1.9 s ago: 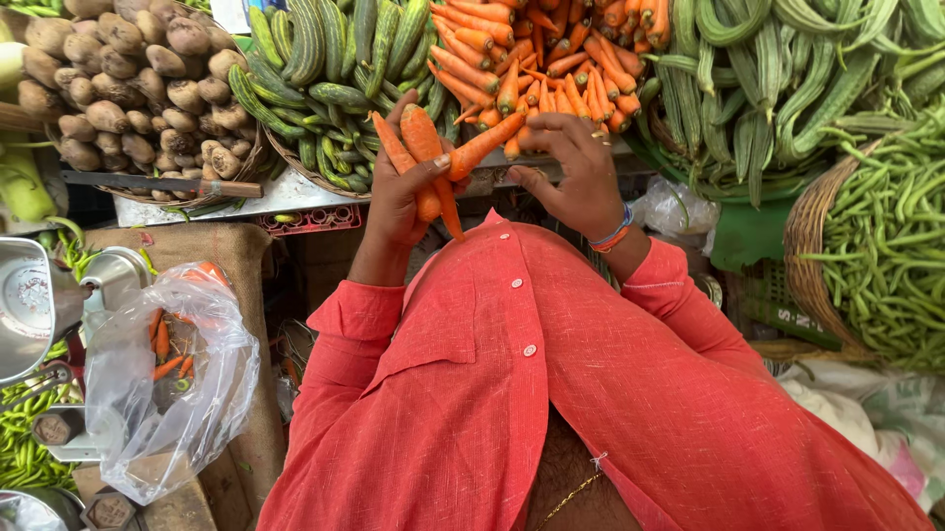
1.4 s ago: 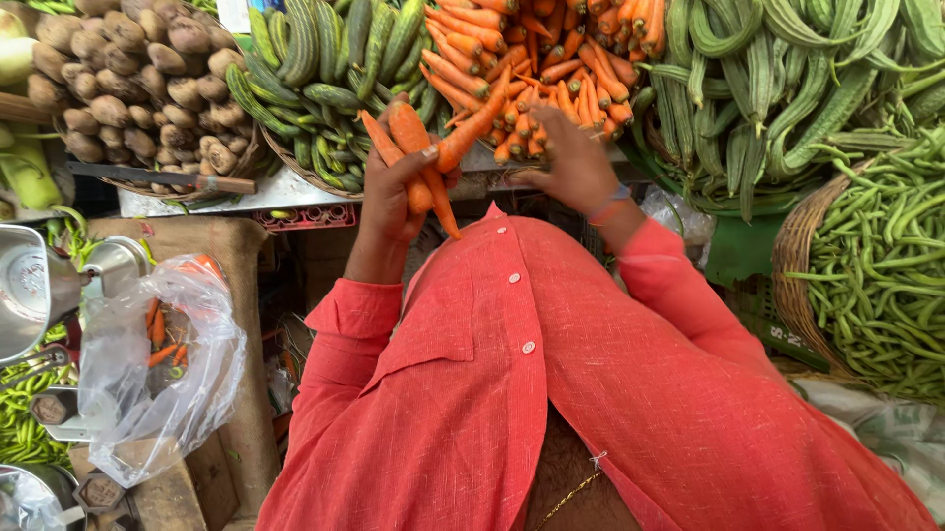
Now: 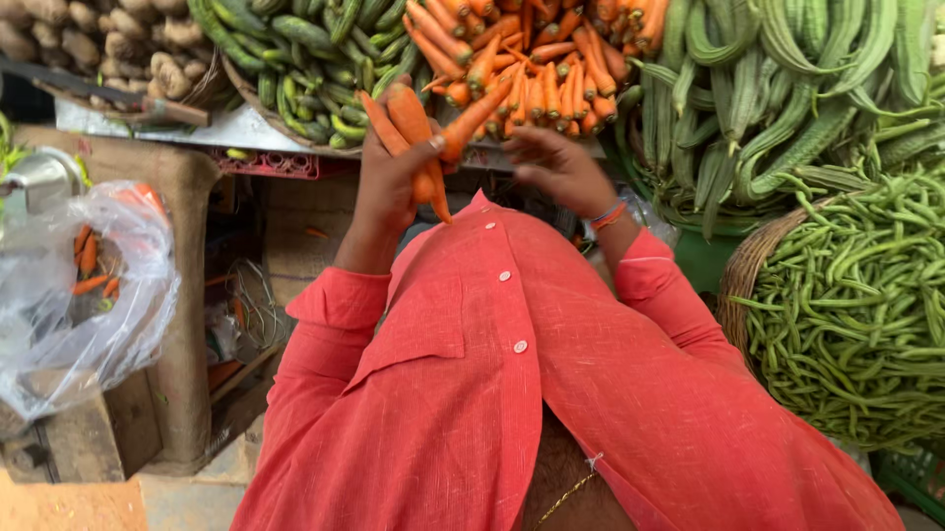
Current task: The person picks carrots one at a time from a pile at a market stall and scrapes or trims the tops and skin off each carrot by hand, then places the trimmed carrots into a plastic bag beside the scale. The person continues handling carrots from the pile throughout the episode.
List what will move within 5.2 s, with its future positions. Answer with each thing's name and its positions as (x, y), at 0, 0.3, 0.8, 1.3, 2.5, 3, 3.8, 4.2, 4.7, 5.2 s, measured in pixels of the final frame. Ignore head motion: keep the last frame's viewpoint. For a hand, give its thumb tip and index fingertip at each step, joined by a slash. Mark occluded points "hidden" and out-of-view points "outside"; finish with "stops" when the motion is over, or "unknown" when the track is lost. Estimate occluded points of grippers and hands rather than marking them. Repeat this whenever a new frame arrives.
small slender carrot: (394, 143) (447, 138) (381, 153) (376, 146) (393, 102) (417, 106) (358, 102) (401, 140) (371, 115) (379, 112)
large thick carrot: (421, 145) (466, 140) (400, 157) (399, 151) (582, 52) (464, 115) (413, 104) (446, 147) (445, 136) (443, 118)
medium tapered carrot: (475, 115) (514, 124) (619, 65) (620, 53) hidden hidden hidden hidden hidden hidden
left hand: (438, 143)/(408, 75) (484, 170)/(467, 90) (424, 170)/(387, 106) (421, 163)/(385, 98) (432, 127)/(430, 94) (463, 133)/(470, 87) (423, 131)/(419, 82) (450, 182)/(464, 144) (437, 159)/(445, 106) (431, 129)/(425, 59)
right hand: (521, 171)/(513, 135) (520, 132)/(509, 116) (611, 74)/(627, 63) (621, 76)/(623, 55) (635, 95)/(655, 61) (493, 148)/(490, 113) (520, 150)/(521, 101) (449, 198)/(450, 143) (464, 198)/(455, 165) (482, 174)/(461, 125)

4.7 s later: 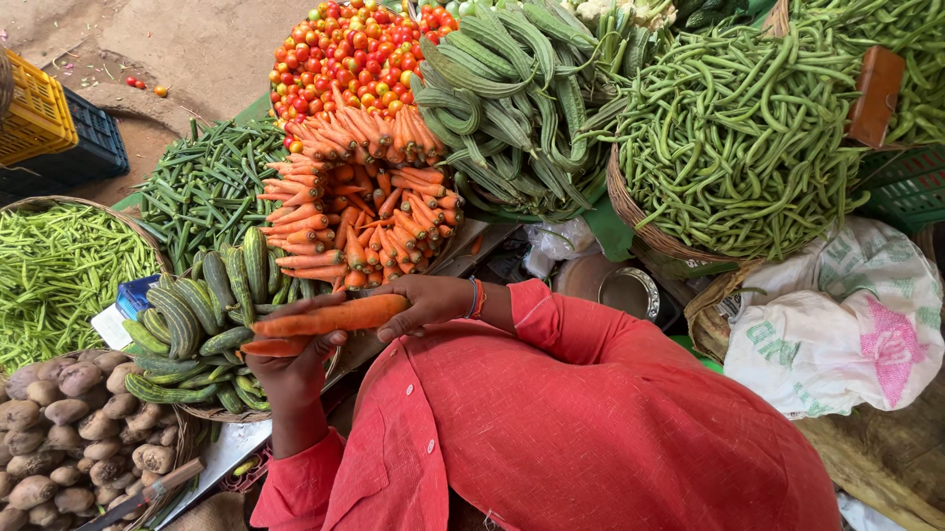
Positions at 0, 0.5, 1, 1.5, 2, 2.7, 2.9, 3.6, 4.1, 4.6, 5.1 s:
small slender carrot: (276, 348) (284, 342) (311, 335) (294, 337) (283, 341) (286, 337) (295, 332) (276, 348) (272, 367) (289, 367) (304, 369)
large thick carrot: (337, 316) (324, 307) (323, 306) (312, 285) (327, 295) (350, 283) (352, 278) (328, 296) (325, 304) (342, 308) (351, 313)
left hand: (343, 333)/(319, 300) (326, 320)/(287, 287) (358, 327)/(337, 302) (323, 320)/(314, 293) (311, 323)/(313, 299) (344, 326)/(308, 300) (353, 319)/(290, 280) (324, 327)/(256, 294) (321, 334)/(254, 308) (327, 338)/(277, 306) (343, 338)/(287, 316)
right hand: (384, 340)/(366, 326) (374, 315)/(343, 300) (374, 288)/(386, 323) (368, 321)/(353, 318) (366, 311)/(351, 286) (428, 174)/(420, 180) (402, 240)/(384, 235) (372, 273)/(357, 251) (362, 286)/(353, 273) (376, 276)/(371, 278) (389, 283)/(382, 275)

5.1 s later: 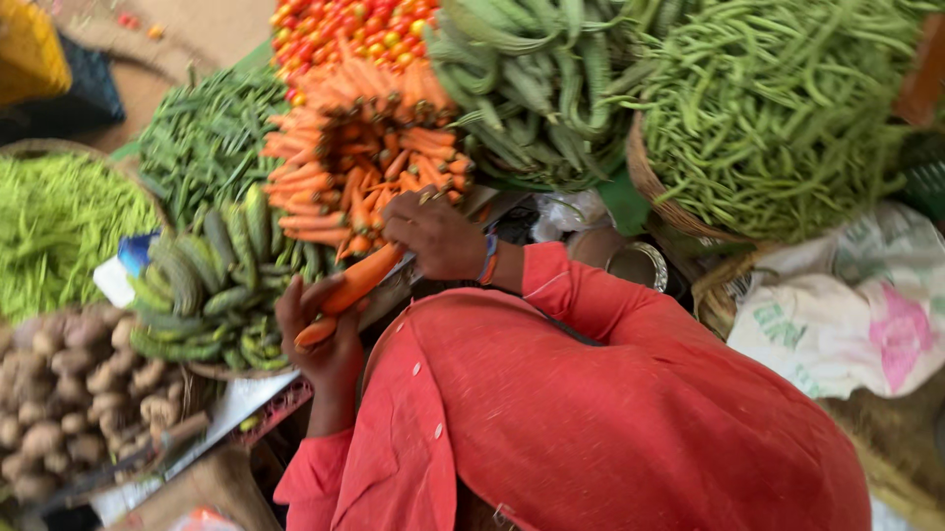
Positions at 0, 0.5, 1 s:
small slender carrot: (314, 333) (308, 318) (338, 340)
large thick carrot: (363, 277) (351, 269) (367, 301)
left hand: (354, 303)/(297, 279) (338, 287)/(298, 260) (355, 310)/(341, 283)
right hand: (402, 247)/(396, 239) (393, 264)/(400, 253) (381, 305)/(370, 284)

